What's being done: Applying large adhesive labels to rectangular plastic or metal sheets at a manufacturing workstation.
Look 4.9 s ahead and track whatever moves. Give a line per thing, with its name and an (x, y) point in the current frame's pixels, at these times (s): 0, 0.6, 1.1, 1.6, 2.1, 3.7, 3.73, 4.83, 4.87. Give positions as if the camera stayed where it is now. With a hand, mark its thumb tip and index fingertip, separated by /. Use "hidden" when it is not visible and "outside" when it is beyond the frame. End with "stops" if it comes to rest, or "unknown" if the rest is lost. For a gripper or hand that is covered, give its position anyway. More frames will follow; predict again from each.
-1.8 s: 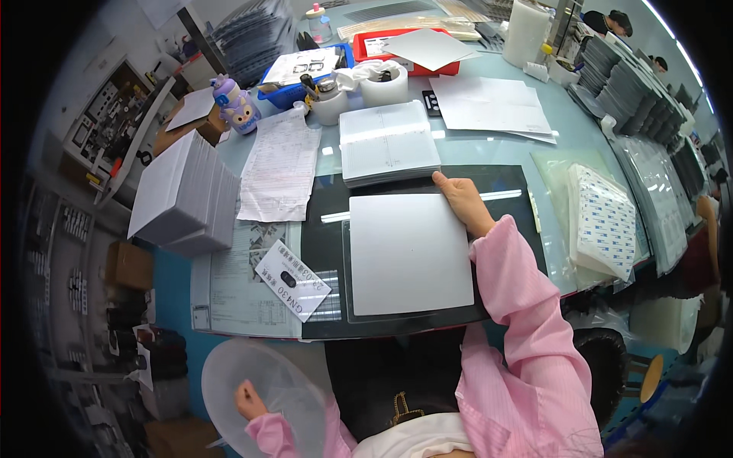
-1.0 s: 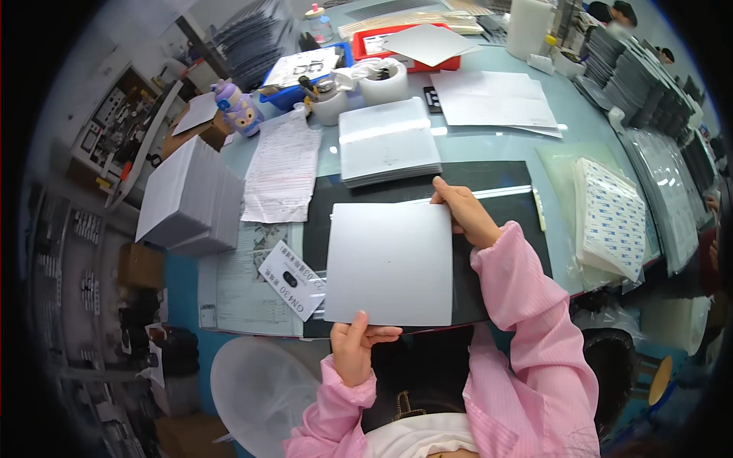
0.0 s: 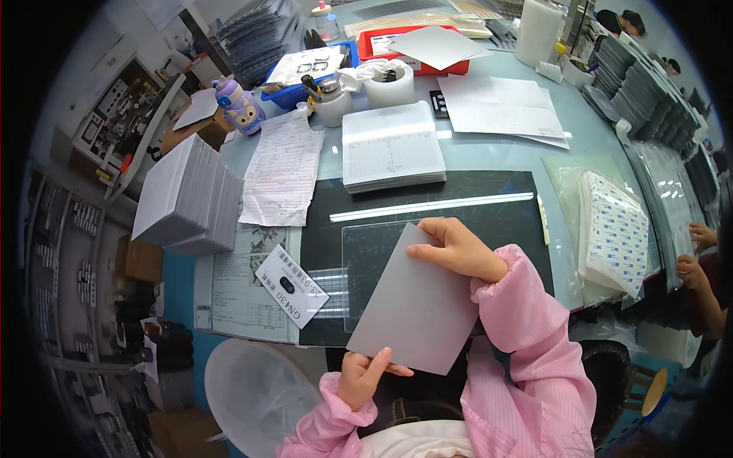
gray square panel with printed grid: (415, 302) (414, 303) (415, 304) (346, 269) (385, 154) (394, 273) (394, 272) (428, 269) (431, 269)
left hand: (386, 352)/(402, 352) (386, 353)/(401, 353) (387, 354)/(402, 354) (324, 335)/(343, 326) (318, 340)/(326, 300) (370, 335)/(389, 338) (369, 335)/(387, 338) (442, 348)/(463, 344) (448, 347)/(469, 343)
right hand: (412, 249)/(423, 251) (413, 255)/(422, 257) (414, 256)/(419, 257) (440, 224)/(412, 201) (457, 171)/(440, 180) (437, 212)/(430, 220) (437, 212)/(430, 219) (471, 174)/(426, 179) (468, 172)/(420, 174)

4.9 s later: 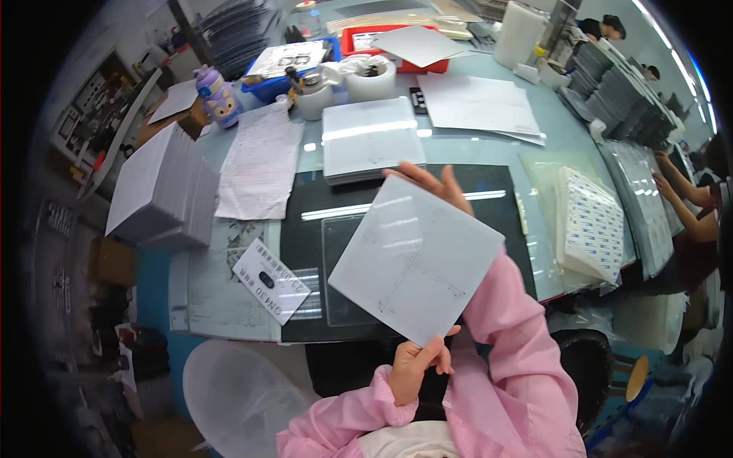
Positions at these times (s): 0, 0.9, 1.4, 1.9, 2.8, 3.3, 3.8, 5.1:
gray square panel with printed grid: (415, 259) (462, 268) (386, 256) (391, 267) (390, 271) (390, 274) (383, 276) (375, 266)
3M adhesive sheet: (593, 223) (593, 223) (593, 223) (593, 223) (593, 223) (593, 223) (593, 223) (614, 208)
left hand: (435, 336)/(455, 332) (473, 340)/(465, 330) (361, 313)/(373, 314) (404, 348)/(403, 325) (415, 355)/(417, 325) (418, 348)/(420, 312) (417, 355)/(420, 317) (455, 347)/(458, 300)
right hand: (449, 163)/(402, 165) (436, 170)/(433, 206) (403, 197)/(410, 200) (402, 215)/(416, 212) (398, 223)/(414, 215) (399, 226)/(415, 217) (401, 231)/(418, 213) (638, 226)/(630, 226)

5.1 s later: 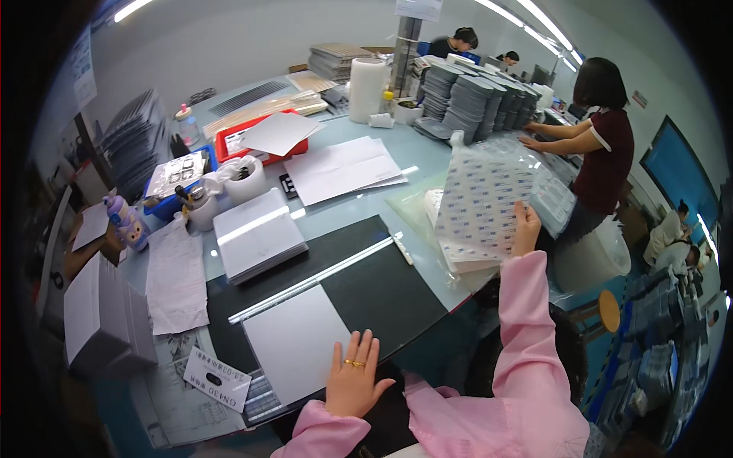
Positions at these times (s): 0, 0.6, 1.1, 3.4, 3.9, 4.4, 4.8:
3M adhesive sheet: (484, 202) (464, 227) (494, 212) hidden (375, 200) (362, 246) (286, 320)
white release liner paper: hidden hidden hidden outside (151, 422) (161, 409) (165, 409)
left hand: (392, 380)/(373, 341) (385, 392)/(373, 357) unknown
right hand: (513, 203)/(508, 207) (492, 215)/(495, 220) (529, 200)/(529, 204) unknown

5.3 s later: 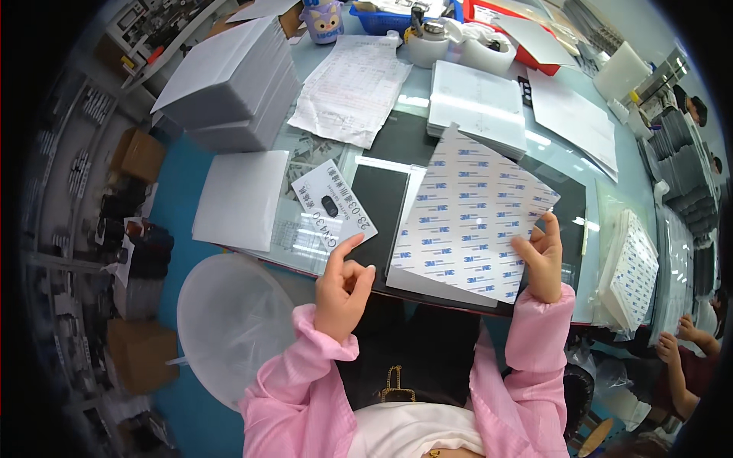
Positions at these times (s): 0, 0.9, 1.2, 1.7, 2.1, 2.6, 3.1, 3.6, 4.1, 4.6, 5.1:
gray square panel with printed grid: (410, 281) hidden hidden hidden (436, 243) (441, 239) (448, 236) hidden hidden hidden hidden
3M adhesive sheet: (472, 220) (462, 236) (457, 235) (457, 234) (458, 235) (457, 235) (459, 235) (459, 236) (456, 239) (452, 239) (448, 241)
left hand: (373, 273)/(364, 242) (380, 298)/(383, 292) (380, 299)/(384, 292) (379, 299)/(384, 293) (377, 298)/(386, 288) (371, 300)/(387, 289) (372, 299)/(389, 288) (367, 302)/(387, 289) (364, 304)/(386, 289) (366, 303)/(387, 290) (432, 319)/(453, 306)
right hand: (513, 242)/(527, 210) (502, 252)/(517, 222) (503, 252)/(517, 222) (503, 252)/(516, 222) (503, 254)/(518, 222) (503, 254)/(517, 223) (500, 257)/(518, 223) (496, 259)/(515, 222) (493, 259)/(513, 225) stops

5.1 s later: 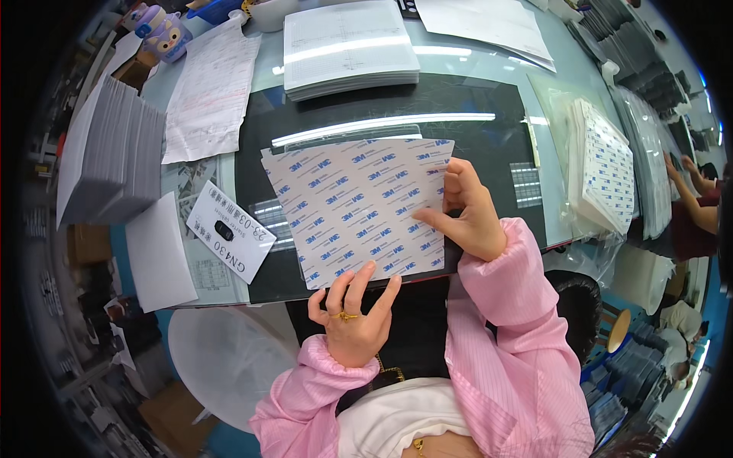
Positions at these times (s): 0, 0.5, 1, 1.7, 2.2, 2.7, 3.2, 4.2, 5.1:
3M adhesive sheet: (361, 212) (358, 210) (357, 209) (361, 208) (374, 198) (373, 197) (367, 188) (368, 195) (368, 195)
white GN430 scraper card: (230, 232) (230, 232) (230, 232) (230, 232) (254, 286) (346, 296) (361, 233) (401, 213) (380, 261)
left hand: (380, 300)/(395, 282) (384, 303)/(400, 281) (400, 304)/(418, 272) (403, 295)/(409, 266) (265, 314)/(258, 294) (369, 301)/(379, 287) (384, 242)/(391, 224) (404, 220)/(411, 210) (384, 270)/(393, 265)
right hand: (419, 216)/(431, 166) (417, 216)/(430, 167) (415, 214)/(428, 166) (419, 208)/(430, 163) (432, 197)/(434, 162) (428, 202)/(435, 165) (435, 173)/(436, 157) (494, 125)/(507, 103) (493, 122)/(507, 103)

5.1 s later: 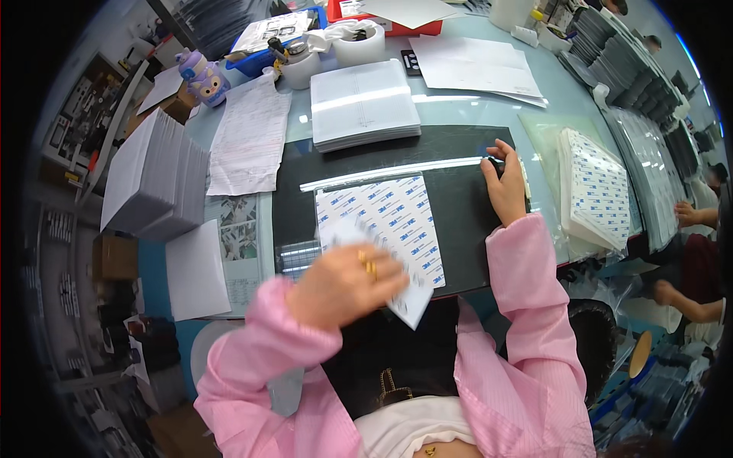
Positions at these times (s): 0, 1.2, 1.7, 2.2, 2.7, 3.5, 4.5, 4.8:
gray square panel with printed grid: hidden hidden (381, 238) (384, 249) (324, 130) (359, 99) stops
3M adhesive sheet: (384, 229) (384, 229) (380, 238) (386, 249) (326, 130) (359, 99) hidden hidden
white GN430 scraper card: (381, 271) (267, 295) (258, 272) (245, 271) stops
left hand: (388, 284)/(395, 280) (293, 299)/(290, 301) (266, 283)/(287, 266) (408, 299)/(419, 279) (306, 184)/(274, 169) (334, 142)/(311, 127) (238, 259)/(222, 235) (129, 213)/(115, 204)
right hand: (485, 162)/(497, 143) (492, 160)/(499, 141) (423, 168)/(427, 170) (429, 167)/(440, 180) (384, 173)/(381, 144) (406, 113)/(409, 104) (442, 141)/(443, 123) (438, 144)/(438, 126)

